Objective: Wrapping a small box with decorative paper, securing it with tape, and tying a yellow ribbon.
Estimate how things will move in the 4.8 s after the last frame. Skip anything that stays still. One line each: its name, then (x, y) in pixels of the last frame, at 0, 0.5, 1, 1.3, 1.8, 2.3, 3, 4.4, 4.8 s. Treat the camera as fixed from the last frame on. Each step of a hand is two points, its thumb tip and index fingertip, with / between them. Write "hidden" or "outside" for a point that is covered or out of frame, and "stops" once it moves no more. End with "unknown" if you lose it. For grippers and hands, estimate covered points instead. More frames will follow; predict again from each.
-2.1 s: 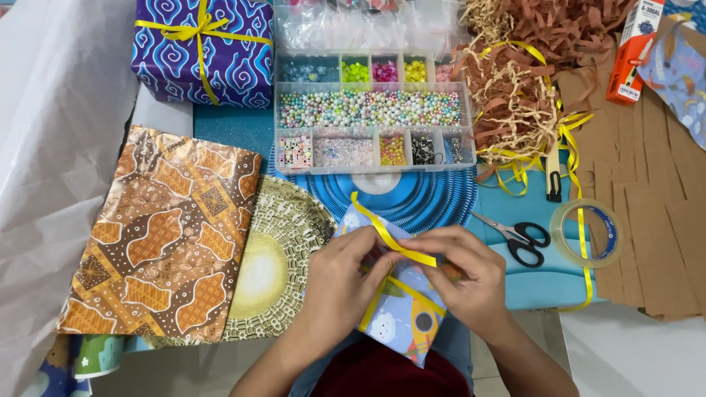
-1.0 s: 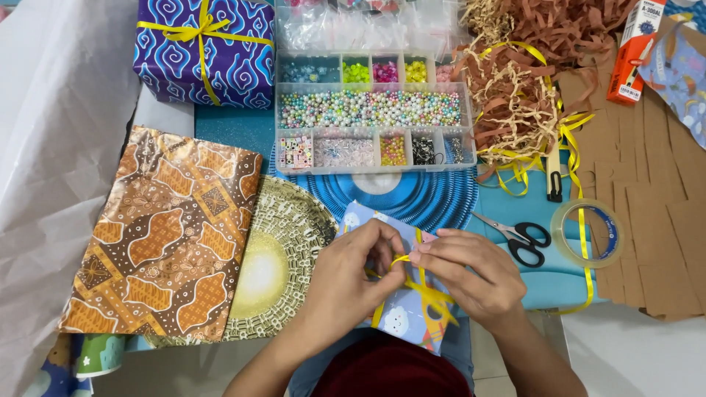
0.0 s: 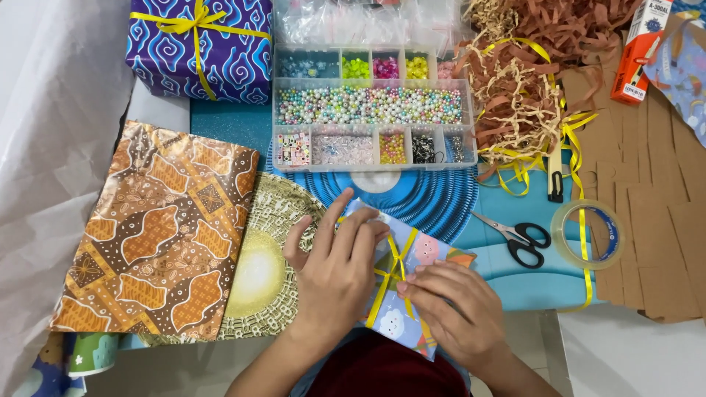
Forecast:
yellow ribbon: (394, 271) (402, 272) (404, 275) (403, 275) (407, 278) (402, 289) (403, 283) stops
left hand: (377, 226)/(376, 241) (380, 278)/(380, 278) (397, 306)/(379, 312) (390, 318)/(389, 311) (394, 319)/(394, 313) (394, 316)/(388, 311) (397, 235)/(386, 248) (413, 305)/(406, 295) (406, 292)/(411, 286)
right hand: (410, 297)/(403, 287) (450, 253)/(447, 251) (433, 232)/(428, 235) (429, 229)/(432, 239) (440, 267)/(436, 265) (407, 334)/(408, 332) (414, 336)/(419, 338) (436, 282)/(415, 272) (434, 291)/(428, 283)

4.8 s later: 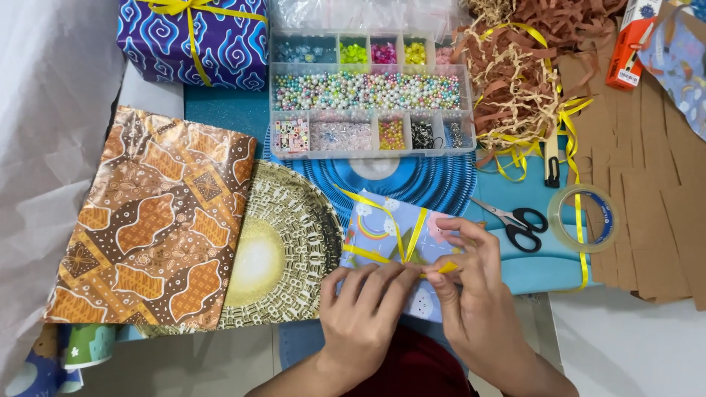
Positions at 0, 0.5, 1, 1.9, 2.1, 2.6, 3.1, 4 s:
left hand: (409, 275)/(414, 268) (410, 281)/(405, 288) (400, 283)/(398, 292) (392, 268)/(389, 288) (387, 267)/(384, 290) stops
right hand: (437, 272)/(430, 266) (434, 242)/(410, 231) (423, 236)/(430, 242) (449, 254)/(445, 249) (454, 266)/(445, 262) (436, 259)/(430, 258) (422, 258)/(411, 256) (411, 260)/(403, 256)

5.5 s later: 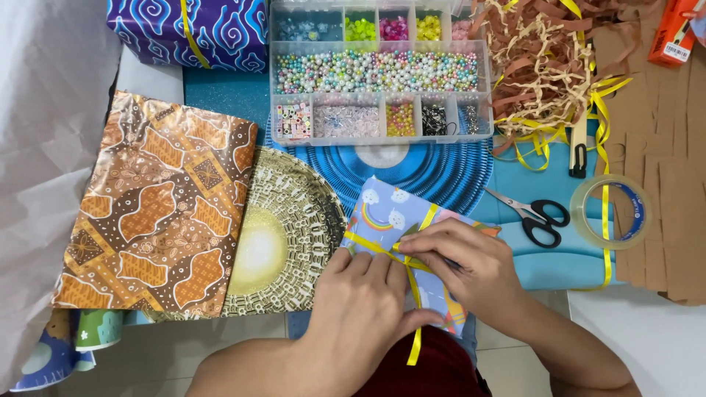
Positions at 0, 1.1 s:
left hand: (441, 317)/(393, 279) (413, 274)/(410, 272)

